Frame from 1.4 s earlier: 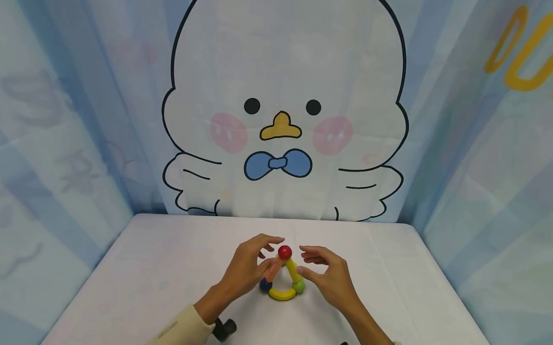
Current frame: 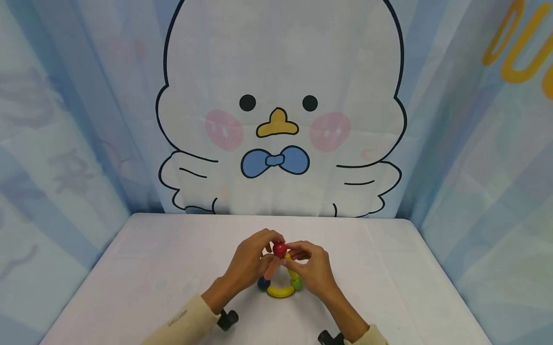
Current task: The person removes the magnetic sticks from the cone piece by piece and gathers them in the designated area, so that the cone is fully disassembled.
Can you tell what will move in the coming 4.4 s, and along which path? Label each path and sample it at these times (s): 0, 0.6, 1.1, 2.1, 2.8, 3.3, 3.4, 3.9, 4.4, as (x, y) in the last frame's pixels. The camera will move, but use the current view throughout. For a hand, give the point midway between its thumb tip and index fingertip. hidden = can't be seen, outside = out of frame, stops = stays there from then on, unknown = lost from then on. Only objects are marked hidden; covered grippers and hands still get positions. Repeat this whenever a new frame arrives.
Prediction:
red magnetic ball: (280, 249) (273, 247) (258, 246) (224, 244) (213, 239) stops
left hand: (284, 249) (278, 247) (263, 245) (228, 243) (216, 239) (216, 239) (216, 239) (218, 234) (254, 246)

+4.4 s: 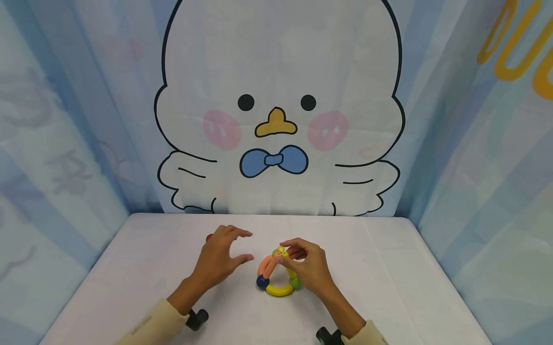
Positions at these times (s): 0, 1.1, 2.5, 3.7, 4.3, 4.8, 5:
straight orange magnetic stick: (270, 267) (269, 264) (250, 269) (244, 281) stops
left hand: (254, 246) (277, 255) (246, 263) (235, 276) (273, 249) (280, 250) (279, 251)

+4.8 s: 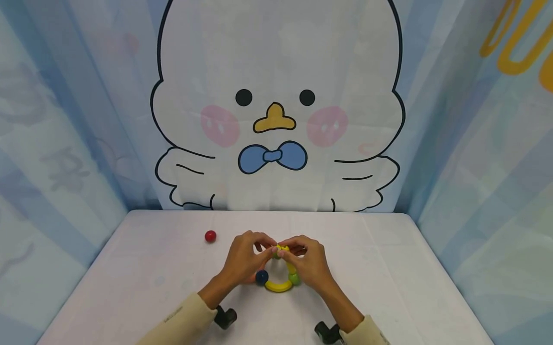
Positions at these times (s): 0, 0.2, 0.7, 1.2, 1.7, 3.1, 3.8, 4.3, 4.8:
straight yellow magnetic stick: (279, 248) (279, 249) (279, 260) (279, 267) stops
straight yellow magnetic stick: (291, 265) (291, 265) (293, 263) (294, 264) (298, 263) (317, 278) (321, 275) stops
left hand: (279, 247) (278, 248) (278, 265) (280, 280) (281, 281) (281, 281) (264, 273) (248, 276) (250, 282)
right hand: (280, 247) (281, 247) (286, 247) (289, 248) (297, 250) (328, 276) (317, 272) (297, 270) (274, 273)

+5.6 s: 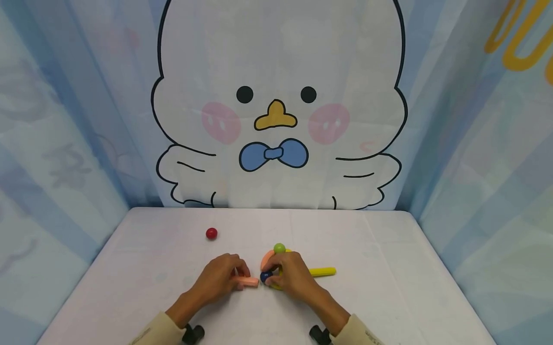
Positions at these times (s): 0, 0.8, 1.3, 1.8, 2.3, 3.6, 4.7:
straight orange magnetic stick: (245, 281) (205, 285) (178, 287) (171, 287) hidden (168, 288) (168, 288)
straight yellow magnetic stick: (280, 268) (280, 268) (280, 268) (280, 268) (280, 268) (280, 268) (268, 260)
left hand: (248, 280) (209, 284) (184, 286) (178, 286) (193, 281) (280, 273) (263, 266)
right hand: (266, 275) (267, 276) (267, 276) (266, 276) (266, 276) (282, 244) (280, 245)

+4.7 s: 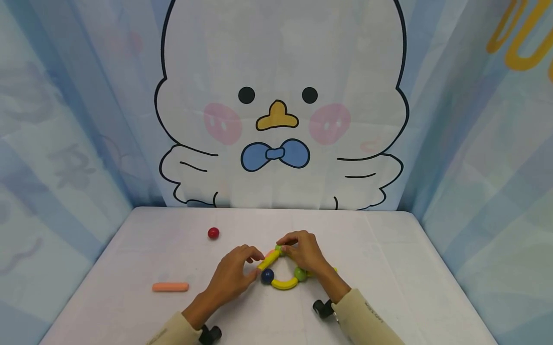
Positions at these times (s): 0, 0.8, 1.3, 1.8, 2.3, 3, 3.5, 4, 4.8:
straight yellow magnetic stick: (270, 260) (271, 260) (266, 259) (253, 260) (221, 261) (184, 268) (178, 270) stops
left hand: (264, 265) (270, 267) (261, 263) (245, 259) (214, 258) (177, 265) (171, 267) (170, 267) (206, 257)

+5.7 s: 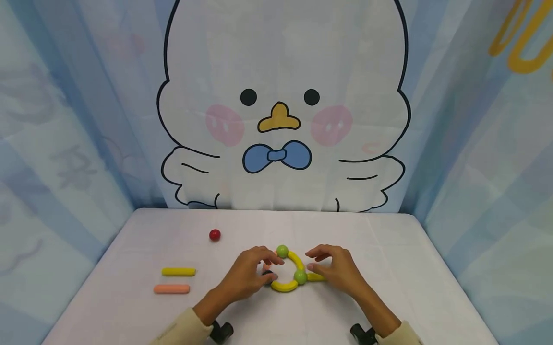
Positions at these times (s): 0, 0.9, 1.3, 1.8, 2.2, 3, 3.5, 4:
straight yellow magnetic stick: (317, 277) (320, 276) (321, 277) (331, 278) (354, 272) (394, 273) (401, 278) (392, 277)
left hand: (282, 269) (303, 276) stops
right hand: (308, 259) (314, 276) (314, 278) (323, 277) (345, 271) (384, 271) (394, 275) (386, 269)

